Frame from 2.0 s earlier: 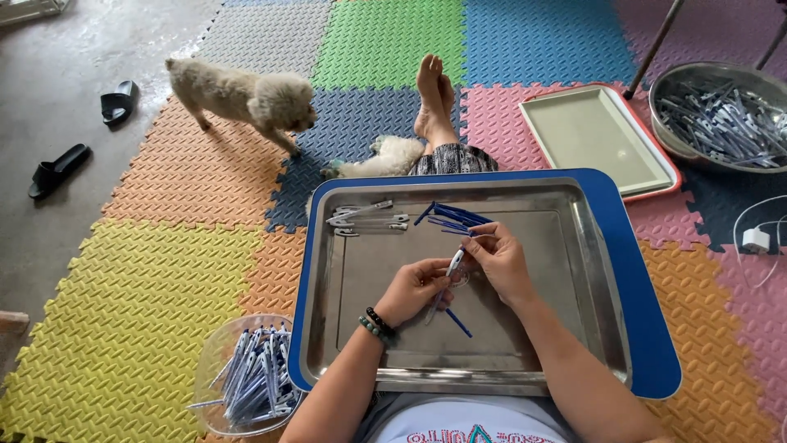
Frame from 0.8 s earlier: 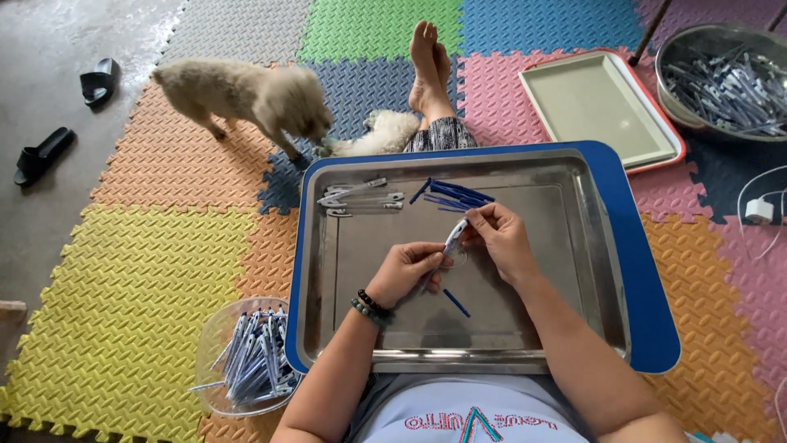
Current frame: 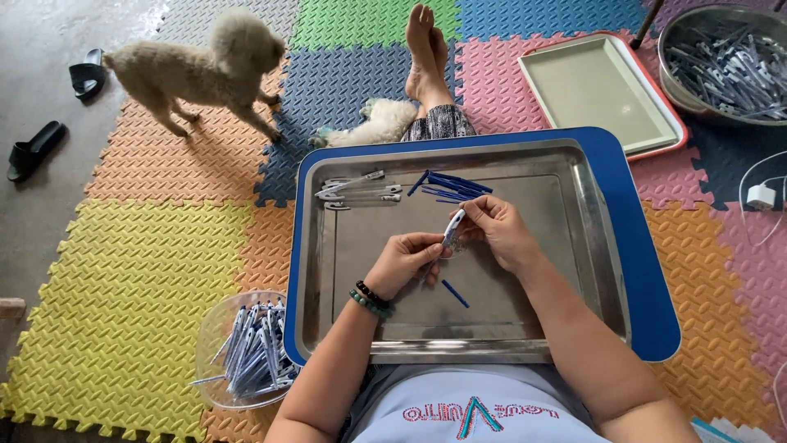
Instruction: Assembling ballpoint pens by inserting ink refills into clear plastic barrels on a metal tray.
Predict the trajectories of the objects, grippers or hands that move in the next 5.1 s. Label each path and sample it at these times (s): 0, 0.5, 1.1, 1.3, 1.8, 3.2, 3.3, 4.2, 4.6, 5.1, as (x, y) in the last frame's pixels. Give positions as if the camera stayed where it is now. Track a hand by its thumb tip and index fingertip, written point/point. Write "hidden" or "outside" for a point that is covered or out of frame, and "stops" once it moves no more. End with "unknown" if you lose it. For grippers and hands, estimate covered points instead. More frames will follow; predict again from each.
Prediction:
clear pen barrel with white clip: (446, 240) (414, 220) hidden hidden hidden hidden hidden hidden hidden hidden
clear pen barrel with white clip: hidden hidden hidden hidden (358, 184) (437, 234) (437, 232) (436, 230) (429, 228) (438, 237)
thin blue ink refill: hidden hidden hidden hidden hidden hidden hidden (435, 193) (433, 195) (489, 173)
left hand: (441, 247)/(446, 238) (409, 235)/(413, 221) (240, 334)/(254, 298) (267, 231)/(263, 222) (352, 195)/(360, 179) (437, 247)/(437, 226) (438, 247)/(438, 224) (438, 241)/(440, 218) (429, 233)/(429, 211) (441, 240)/(442, 222)
right hand: (465, 201)/(461, 210) (505, 176)/(503, 183) (503, 203)/(505, 205) (506, 200)/(508, 195) (496, 211)/(499, 205) (510, 236)/(512, 231) (509, 232)/(512, 227) (457, 200)/(457, 199) (454, 206)/(457, 203) (490, 175)/(525, 140)

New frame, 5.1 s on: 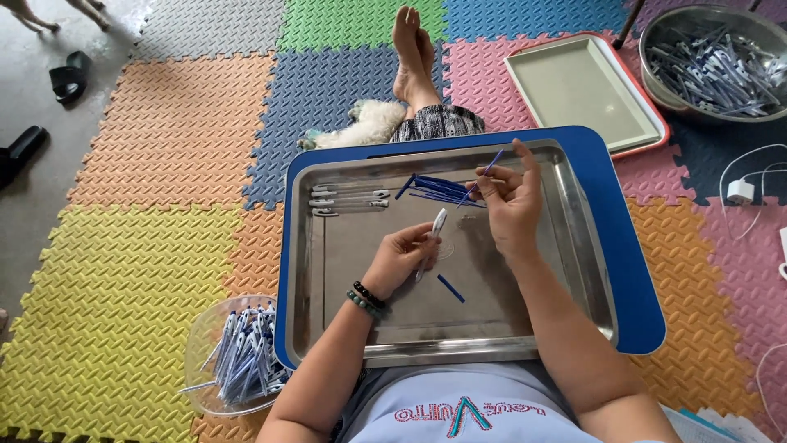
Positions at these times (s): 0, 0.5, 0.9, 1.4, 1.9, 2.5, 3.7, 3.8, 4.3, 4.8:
clear pen barrel with white clip: (432, 240) (434, 239) (402, 218) (420, 234) (433, 246) stops
blue plastic pen tube: (451, 288) (451, 288) (451, 288) (454, 224) (457, 211) (456, 212) hidden hidden hidden hidden
thin blue ink refill: (481, 176) (456, 198) hidden hidden hidden hidden hidden hidden hidden hidden
left hand: (435, 243)/(436, 225) (434, 245)/(438, 227) (400, 217)/(400, 199) (421, 237)/(422, 219) (431, 252)/(439, 235) stops
right hand: (482, 178)/(516, 142) (464, 190)/(467, 175) (445, 280)/(456, 270) (453, 213)/(453, 202) (464, 195)/(470, 187) (462, 197)/(463, 190) (459, 204)/(457, 207) (460, 204)/(457, 209) (457, 206)/(455, 212) (455, 207)/(456, 215)

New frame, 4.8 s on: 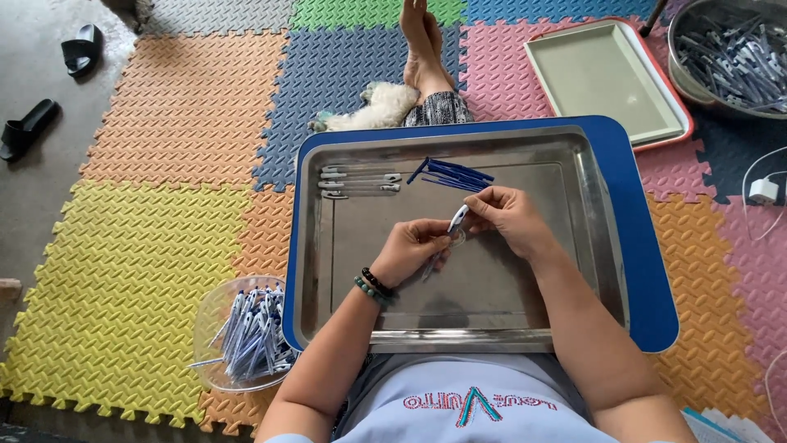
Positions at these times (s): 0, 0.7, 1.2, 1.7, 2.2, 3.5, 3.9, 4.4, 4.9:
clear pen barrel with white clip: (448, 237) (450, 236) (449, 235) (258, 239) hidden hidden hidden hidden hidden
clear pen barrel with white clip: hidden hidden hidden hidden hidden (431, 209) (440, 209) (453, 224) (437, 217)
left hand: (447, 243)/(452, 227) (450, 242)/(453, 225) (450, 241)/(455, 226) (256, 259)/(256, 249) (317, 191)/(305, 180) (428, 208)/(438, 191) (447, 224)/(442, 223) (455, 243)/(457, 238) (441, 231)/(444, 223)
right hand: (468, 197)/(469, 205) (470, 196)/(468, 202) (471, 194)/(467, 199) (482, 194)/(486, 192) (503, 203)/(508, 202) (484, 180)/(490, 176) (484, 181)/(492, 176) (467, 194)/(473, 188) (463, 190)/(465, 187)

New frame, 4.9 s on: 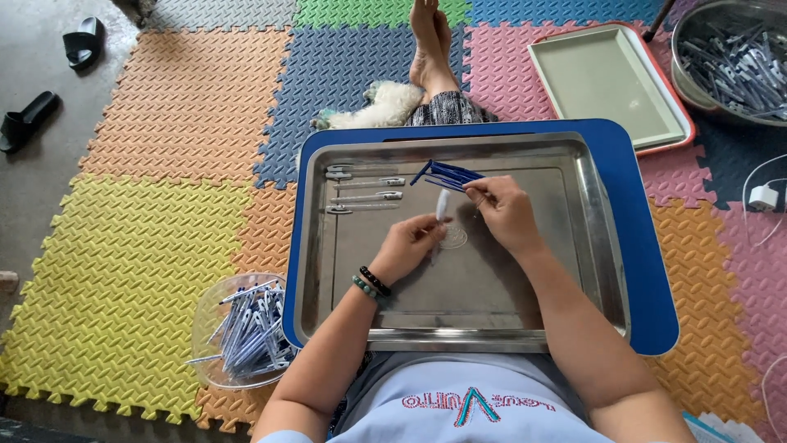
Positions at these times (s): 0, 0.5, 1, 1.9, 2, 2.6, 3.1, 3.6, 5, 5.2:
clear pen barrel with white clip: (439, 217) (430, 220) (432, 230) (451, 241) (450, 242) (456, 245) (448, 234) (431, 223) (443, 238) (444, 241)
thin blue ink refill: hidden (454, 191) (465, 200) (474, 175) (474, 175) hidden hidden hidden hidden hidden
left hand: (443, 231)/(446, 223) (435, 226)/(438, 219) (436, 233)/(437, 220) (452, 259)/(454, 223) (451, 256)/(454, 222) (454, 260)/(458, 225) (446, 246)/(450, 216) (430, 224)/(431, 203) (443, 243)/(441, 202) (445, 246)/(445, 208)
right hand: (466, 191)/(468, 188) (470, 202)/(471, 199) (476, 197)/(476, 192) (464, 200)/(469, 180) (466, 199)/(469, 180) (464, 204)/(466, 179) (471, 196)/(469, 196) (488, 201)/(490, 197) (457, 212)/(460, 180) (458, 213)/(464, 175)

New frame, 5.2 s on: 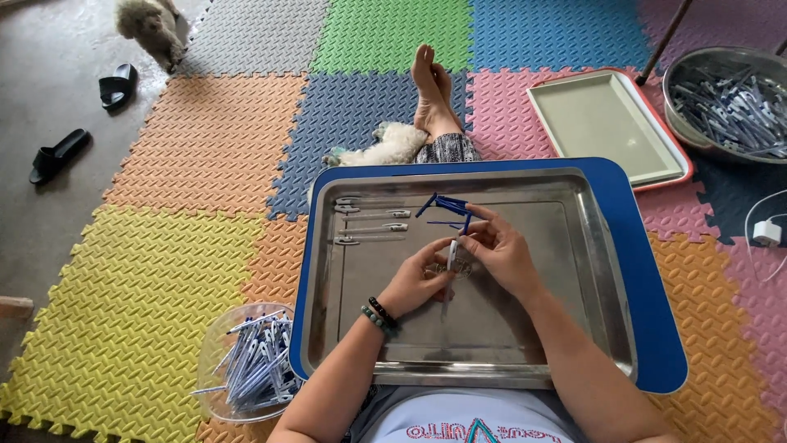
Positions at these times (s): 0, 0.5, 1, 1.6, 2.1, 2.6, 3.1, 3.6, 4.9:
left hand: (451, 275)/(452, 238) (452, 275)/(457, 249) (451, 273)/(457, 253) (451, 272)/(457, 256) (450, 268)/(457, 254) (448, 262)/(454, 253) (450, 261)/(454, 252) (449, 258)/(455, 251) (454, 265)/(459, 255)
right hand: (464, 243)/(469, 206) (464, 234)/(473, 203) (464, 228)/(466, 216) (474, 216)/(470, 217) (469, 219)/(468, 224) (468, 222)/(467, 232) (468, 223)/(471, 235) (471, 218)/(472, 229) (474, 220)/(479, 245)

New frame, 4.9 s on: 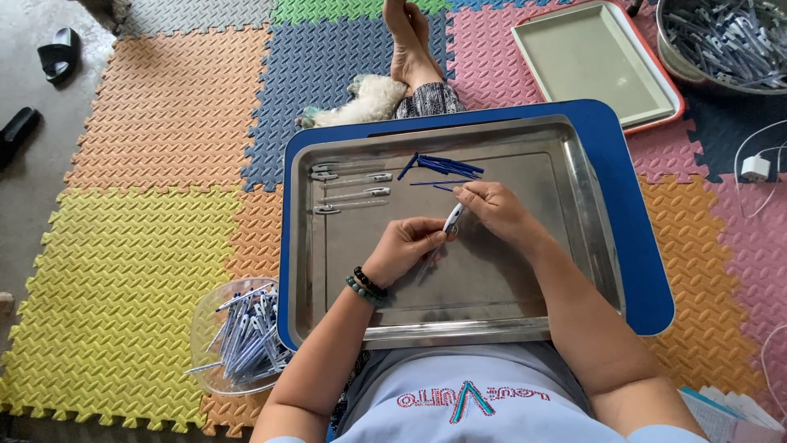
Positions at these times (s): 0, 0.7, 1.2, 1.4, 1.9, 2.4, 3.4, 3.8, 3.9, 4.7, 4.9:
clear pen barrel with white clip: (445, 231) (360, 197) hidden hidden hidden hidden hidden hidden hidden hidden hidden
clear pen barrel with white clip: (348, 207) (348, 207) (348, 207) (348, 207) (354, 210) (426, 221) (437, 231) (416, 222) (420, 224) (437, 238) (436, 238)
thin blue ink refill: (445, 188) (445, 188) (445, 188) (445, 188) (445, 188) (445, 188) (445, 188) (449, 197) (451, 202) (460, 174) (447, 197)
left hand: (443, 235)/(447, 224) (360, 213)/(361, 193) (228, 297)/(207, 291) (277, 234)/(275, 217) (334, 227)/(334, 217) (437, 210)/(437, 201) (441, 227)/(444, 221) (418, 217)/(417, 188) (422, 219)/(422, 190) (442, 231)/(444, 207) (442, 229)/(443, 204)
right hand: (461, 186)/(467, 212) (490, 172)/(495, 175) (495, 203)/(499, 200) (496, 204)/(496, 201) (488, 193)/(489, 182) (464, 191)/(468, 186) (444, 214)/(445, 215) (462, 202)/(463, 198) (463, 202)/(465, 200) (460, 180)/(480, 142) (449, 190)/(457, 162)

